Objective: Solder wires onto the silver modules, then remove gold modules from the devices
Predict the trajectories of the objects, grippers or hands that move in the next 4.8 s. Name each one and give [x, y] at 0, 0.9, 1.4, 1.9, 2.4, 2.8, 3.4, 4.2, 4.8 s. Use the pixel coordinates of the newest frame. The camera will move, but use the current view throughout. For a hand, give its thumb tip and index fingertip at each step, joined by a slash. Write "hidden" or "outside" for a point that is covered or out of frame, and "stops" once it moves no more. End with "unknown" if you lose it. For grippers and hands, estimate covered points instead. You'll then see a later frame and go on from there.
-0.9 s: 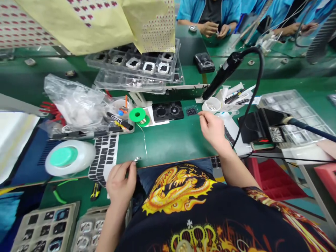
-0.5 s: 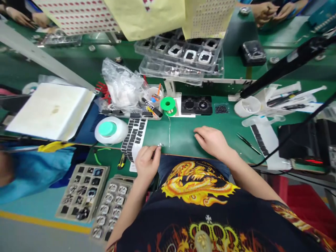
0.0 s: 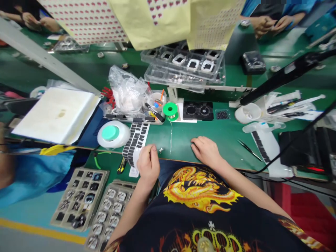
black tweezers: [250, 150] [250, 150] [243, 145] [201, 164] [222, 138] [222, 124] [221, 122] [226, 43] [224, 43]
left hand: [154, 149]/[156, 149] [177, 151]/[178, 150] [191, 159]/[185, 169] [199, 158]/[199, 161] [205, 143]/[202, 149] [186, 45]/[181, 43] [197, 55]/[192, 52] [197, 62]/[197, 57] [199, 60]/[197, 58]
right hand: [192, 145]/[191, 143] [192, 146]/[192, 146] [246, 147]/[250, 148] [204, 162]/[208, 163] [209, 142]/[207, 141] [215, 124]/[211, 124] [215, 121]/[210, 122] [210, 43]/[206, 45] [209, 46]/[206, 47]

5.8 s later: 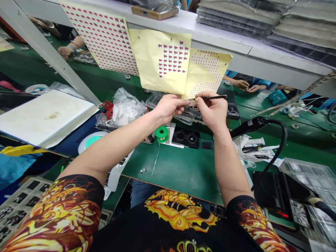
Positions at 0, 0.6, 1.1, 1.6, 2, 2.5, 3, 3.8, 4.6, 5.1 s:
black tweezers: [208, 98] [207, 98] [205, 128] [160, 159] [157, 162] [157, 161] [159, 161] [159, 161] [162, 161] [161, 163]
left hand: [190, 103]/[188, 102] [190, 104]/[189, 101] [164, 125]/[162, 121] [141, 173]/[139, 171] [142, 176]/[141, 173] [141, 176]/[142, 172] [140, 175]/[142, 172] [143, 173]/[144, 173] [144, 168]/[143, 169] [145, 169]/[143, 171]
right hand: [197, 97]/[196, 98] [197, 96]/[196, 98] [192, 125]/[190, 125] [152, 163]/[152, 163] [149, 164]/[150, 165] [150, 164]/[150, 164] [150, 163]/[152, 163] [149, 164]/[153, 163] [152, 161]/[156, 162] [153, 163]/[153, 164]

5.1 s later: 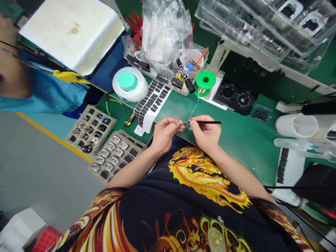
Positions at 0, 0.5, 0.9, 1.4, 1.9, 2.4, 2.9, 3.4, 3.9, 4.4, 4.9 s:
black tweezers: [202, 122] [201, 126] [225, 115] [240, 108] [256, 109] outside outside hidden hidden outside outside
small silver module: [181, 122] [182, 124] [172, 120] [171, 112] [180, 115] stops
left hand: [182, 124]/[179, 125] [183, 123]/[178, 125] [175, 123]/[172, 124] [171, 115]/[170, 114] [167, 111]/[170, 106] [277, 81]/[273, 72] outside outside outside [324, 2]/outside outside
right hand: [192, 120]/[190, 121] [191, 123]/[189, 124] [216, 108]/[216, 112] [229, 103]/[229, 105] [246, 100]/[245, 103] outside unknown

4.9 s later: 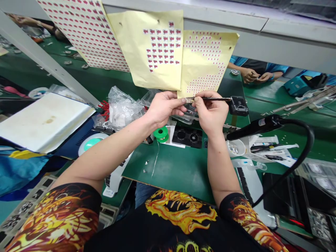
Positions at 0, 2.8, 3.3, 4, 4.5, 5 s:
black tweezers: [209, 99] hidden hidden [184, 127] [158, 152] [156, 157]
small silver module: [145, 171] [144, 171] [144, 171] [148, 158] [136, 145] [135, 145]
left hand: [188, 100]/[187, 99] [141, 172]/[145, 170] [140, 173]/[143, 173] [145, 159]/[147, 155] [132, 149]/[134, 147] [130, 148]/[132, 145]

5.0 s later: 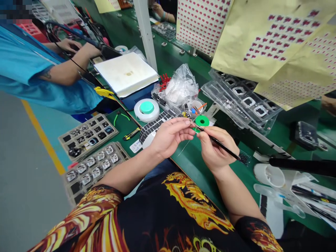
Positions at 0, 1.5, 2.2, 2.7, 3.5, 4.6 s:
black tweezers: [216, 141] [228, 133] [228, 134] [222, 135] stops
small silver module: [192, 122] [190, 124] [193, 133] [191, 136] stops
left hand: [192, 123]/[192, 121] [190, 126]/[190, 124] [192, 133]/[195, 129] [189, 135]/[196, 136] [188, 136]/[196, 138] [191, 138]/[195, 137]
right hand: [199, 132]/[204, 130] [204, 126]/[207, 128] [204, 129]/[208, 132] [200, 131]/[204, 134] [198, 134]/[202, 135] [198, 134]/[202, 135]

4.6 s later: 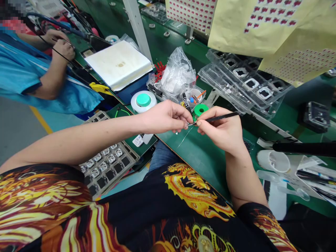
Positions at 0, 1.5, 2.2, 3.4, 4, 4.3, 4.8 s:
black tweezers: [214, 118] [228, 118] [227, 151] [210, 157] stops
small silver module: [187, 125] hidden [177, 136] [194, 127] [207, 85] [211, 85] [220, 92]
clear plastic tray of watch casings: [246, 76] [246, 76] [246, 76] [246, 76] [259, 70] [279, 63] [284, 60]
left hand: [188, 127]/[192, 125] [174, 139]/[178, 137] [177, 138]/[176, 134] [194, 130]/[193, 124] [206, 89]/[208, 84] [213, 87]/[212, 85] [221, 92]/[221, 93]
right hand: [194, 122]/[199, 123] [207, 119]/[212, 117] [214, 149]/[218, 153] [235, 136]/[236, 135] [277, 104]/[273, 99] [294, 92]/[288, 88] [301, 89]/[296, 83]

